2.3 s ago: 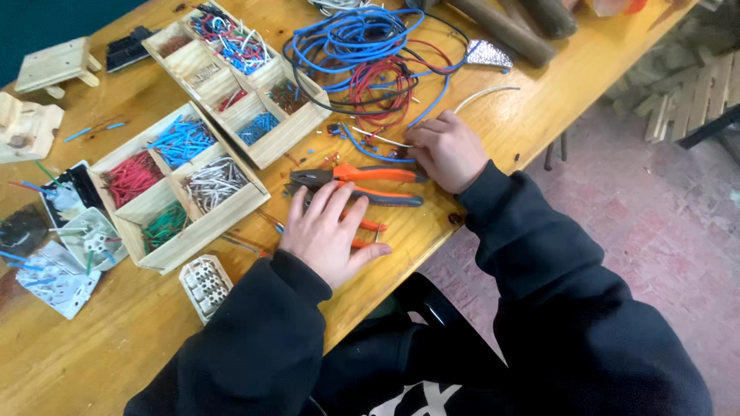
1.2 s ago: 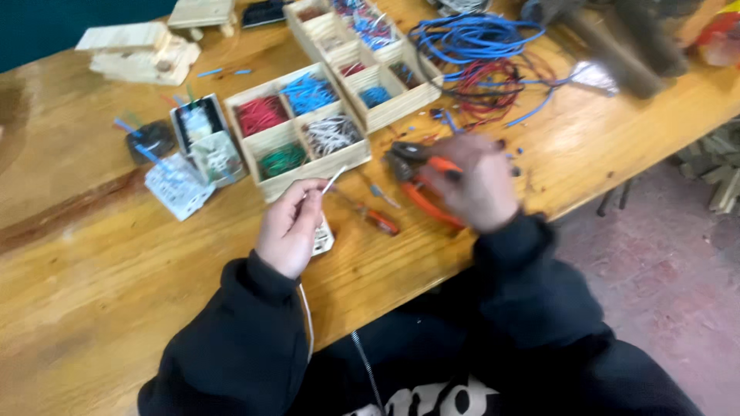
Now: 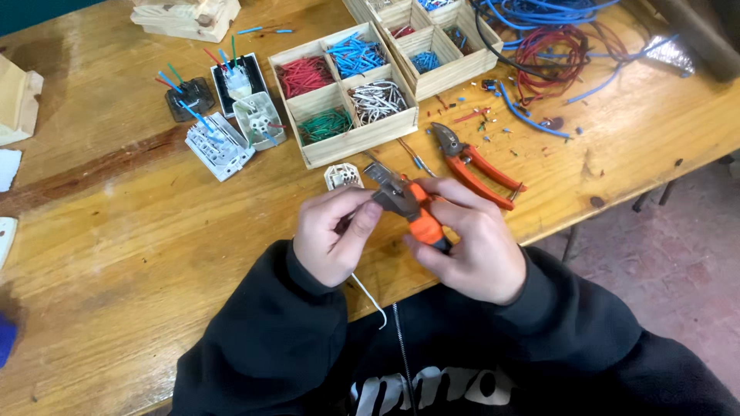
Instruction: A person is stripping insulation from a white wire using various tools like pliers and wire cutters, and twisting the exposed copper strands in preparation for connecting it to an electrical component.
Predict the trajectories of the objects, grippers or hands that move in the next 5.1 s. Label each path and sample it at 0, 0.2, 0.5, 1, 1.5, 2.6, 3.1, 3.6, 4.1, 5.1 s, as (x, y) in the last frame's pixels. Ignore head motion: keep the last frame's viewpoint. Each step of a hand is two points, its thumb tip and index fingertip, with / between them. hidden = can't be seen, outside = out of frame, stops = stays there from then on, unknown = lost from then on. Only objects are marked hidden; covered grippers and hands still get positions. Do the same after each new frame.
orange and grey combination pliers: (421, 217) (429, 213) (435, 203) (440, 200) (433, 200) (511, 132) (518, 128) (498, 131) (508, 140) (508, 140)
orange-handled cutting shears: (472, 165) (472, 165) (472, 165) (472, 165) (472, 165) (472, 165) (472, 165) (472, 165) (501, 164) (453, 154)
left hand: (375, 198)/(391, 203) (382, 202)/(393, 204) (376, 206)/(388, 211) (376, 226)/(387, 221) (385, 211)/(390, 225) (385, 196)/(391, 203) (387, 195)/(391, 202) (386, 196)/(393, 201) (388, 195)/(395, 199) (373, 186)/(384, 190)
right hand: (408, 238)/(418, 227) (409, 235)/(425, 229) (411, 213)/(432, 217) (424, 194)/(451, 191) (421, 185)/(419, 179) (513, 150)/(515, 111) (499, 142)/(519, 119) (483, 155)/(504, 123) (481, 147)/(485, 144) (450, 179)/(432, 132)

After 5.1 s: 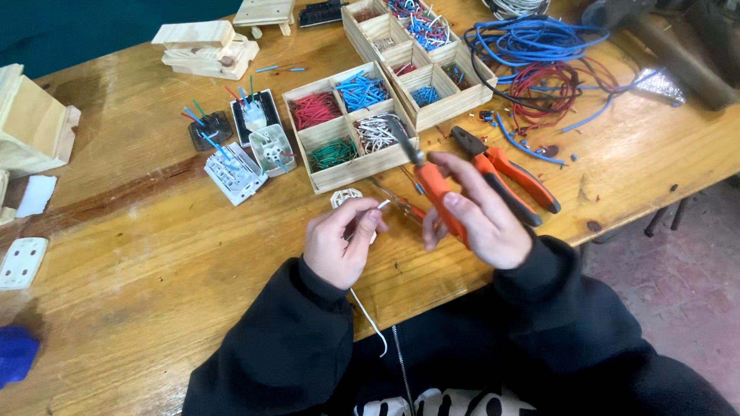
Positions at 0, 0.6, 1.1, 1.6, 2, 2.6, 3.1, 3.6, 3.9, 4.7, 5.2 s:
white wire: (354, 294) (354, 292) (353, 291) (355, 295) (357, 293) (354, 297) (351, 310) (355, 309) (391, 289) (394, 299) (383, 297)
orange-handled cutting shears: (430, 181) (429, 204) (431, 225) (421, 239) (420, 239) (422, 239) (441, 251) (434, 237) (444, 245) stops
left hand: (375, 208)/(386, 213) (370, 206)/(384, 209) (368, 205)/(381, 206) (378, 211)/(386, 215) (379, 212)/(382, 211) (376, 214)/(382, 219) (399, 257)/(405, 261) (386, 227)/(391, 229) (408, 249)/(412, 255) (397, 251)/(410, 253) (397, 246)/(407, 244)
right hand: (447, 202)/(430, 159) (418, 241)/(414, 203) (436, 242)/(417, 184) (414, 248)/(400, 214) (407, 246)/(399, 212) (409, 243)/(402, 217) (415, 251)/(405, 231) (419, 225)/(408, 212) (420, 241)/(414, 227) (422, 245)/(410, 224) (420, 240)/(410, 220)

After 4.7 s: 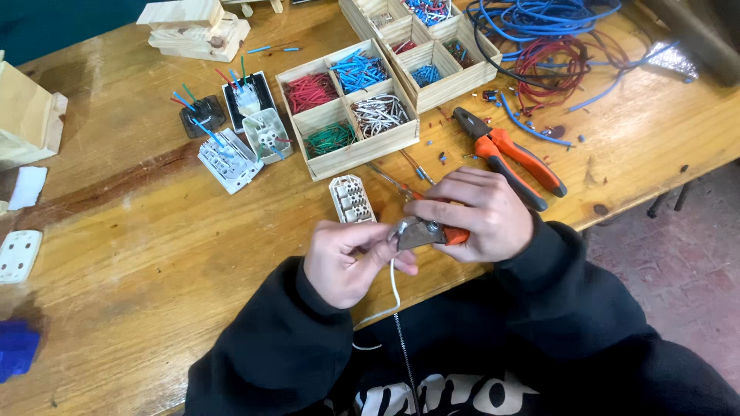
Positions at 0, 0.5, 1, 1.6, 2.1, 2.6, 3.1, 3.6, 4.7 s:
white wire: (395, 291) (384, 289) (364, 290) (359, 294) (395, 283) (408, 288) (382, 293) (367, 290) (382, 287)
orange-handled cutting shears: (446, 233) (445, 230) (433, 228) (431, 229) (439, 231) (440, 226) (445, 234) (441, 231) (496, 184)
left hand: (398, 242)/(411, 244) (397, 237)/(407, 234) (387, 221)/(386, 223) (390, 220)/(386, 218) (391, 229)/(398, 237) (409, 235)/(401, 227) (399, 244)/(410, 250) (392, 239)/(406, 238) (408, 221)/(417, 231)
right hand: (423, 235)/(410, 213) (421, 230)/(411, 209) (412, 220)/(403, 205) (407, 231)/(401, 203) (417, 225)/(406, 208) (417, 228)/(406, 208) (416, 239)/(403, 219) (409, 230)/(394, 216) (493, 172)/(482, 163)

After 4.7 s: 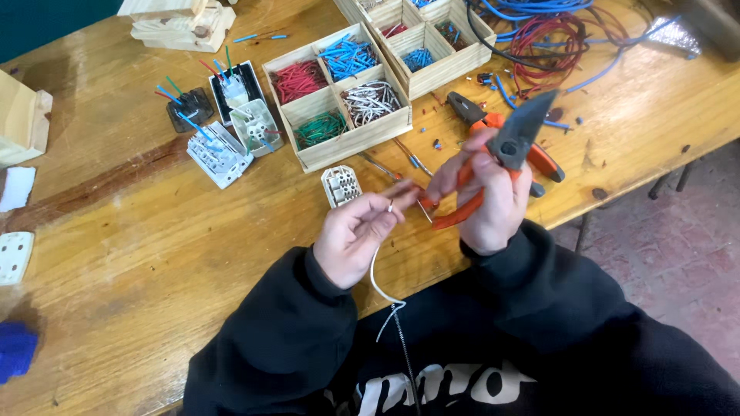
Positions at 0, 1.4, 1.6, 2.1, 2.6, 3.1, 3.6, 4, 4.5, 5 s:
white wire: (373, 280) (327, 289) (329, 290) (346, 290) (349, 294) (353, 290) (352, 289) (350, 295) (350, 296) (349, 289)
orange and grey combination pliers: (495, 129) (495, 129) (495, 129) (495, 129) (495, 129) (495, 129) (486, 136) (472, 164) (459, 157) (453, 181)
orange-handled cutting shears: (486, 171) (455, 176) stops
left hand: (398, 212)/(409, 221) (380, 221)/(385, 225) (383, 222)/(388, 226) (382, 214)/(383, 215) (383, 215)/(389, 216) (383, 209)/(386, 210) (386, 211)/(388, 210) (376, 206)/(387, 208) (378, 208)/(388, 212) (373, 202)/(379, 200)
right hand: (485, 158)/(473, 149) (384, 216)/(383, 219) (387, 222)/(386, 223) (405, 203)/(409, 224) (393, 214)/(392, 212) (441, 171)/(440, 173) (480, 155)/(496, 121) (465, 166)/(448, 136) (445, 140)/(426, 139) (449, 173)/(441, 163)

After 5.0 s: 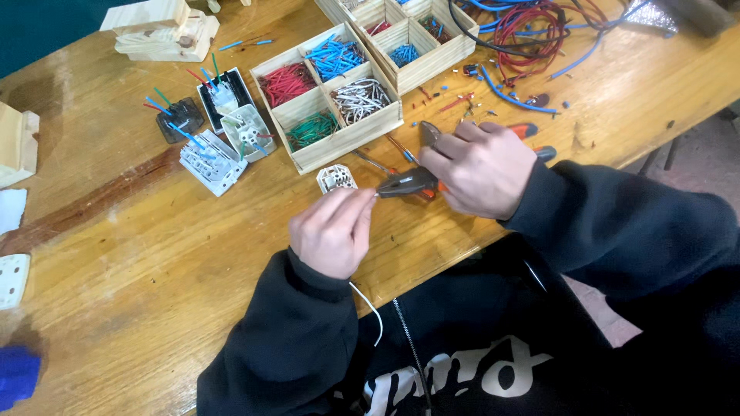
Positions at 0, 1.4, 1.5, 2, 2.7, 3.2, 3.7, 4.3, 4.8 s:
white wire: (353, 285) (354, 291) (355, 291) (347, 293) (347, 326) (340, 327) (337, 328) (351, 309) (343, 303)
orange and grey combination pliers: (449, 169) (457, 168) (456, 182) (463, 171) (454, 147) (450, 150) (455, 156) (457, 180) (465, 163)
left hand: (370, 196)/(376, 194) (379, 200)/(385, 203) (376, 201)/(384, 201) (371, 203)/(378, 199) (377, 209)/(390, 208) (379, 212)/(392, 229) (380, 214)/(392, 232) (378, 211)/(386, 206) (370, 202)/(376, 200)
right hand: (444, 162)/(435, 153) (457, 164)/(443, 161) (455, 185)/(439, 169) (458, 195)/(448, 176) (434, 126)/(420, 128) (433, 121)/(425, 137) (437, 129)/(430, 144) (440, 180)/(443, 168) (465, 174)/(451, 161)

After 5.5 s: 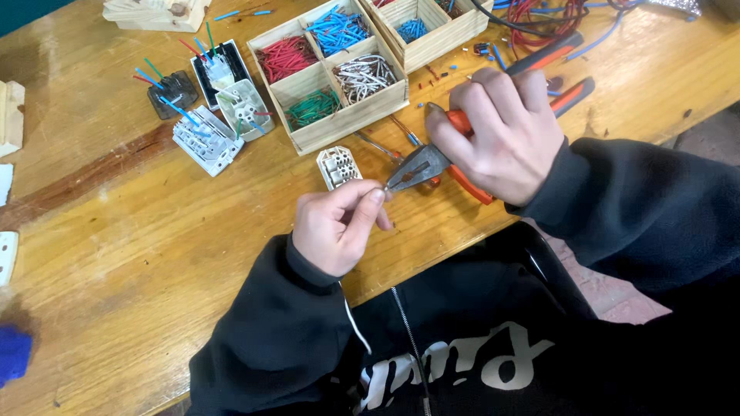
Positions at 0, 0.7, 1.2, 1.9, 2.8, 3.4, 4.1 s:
white wire: (347, 305) (345, 285) (331, 306) (328, 307) (324, 283) (326, 296) (332, 287)
orange and grey combination pliers: (465, 134) (475, 141) (459, 132) (455, 134) (450, 149) (435, 134) (445, 139)
left hand: (378, 195)/(389, 198) (375, 193)/(382, 192) (374, 209)/(384, 227) (376, 208)/(383, 232) (344, 186)/(358, 184) (356, 197)/(370, 214) (362, 194)/(362, 188)
right hand: (448, 104)/(435, 110) (472, 144)/(448, 133) (439, 104)/(426, 125) (437, 100)/(433, 135) (448, 168)/(438, 152) (415, 107)/(408, 124) (436, 104)/(430, 128)

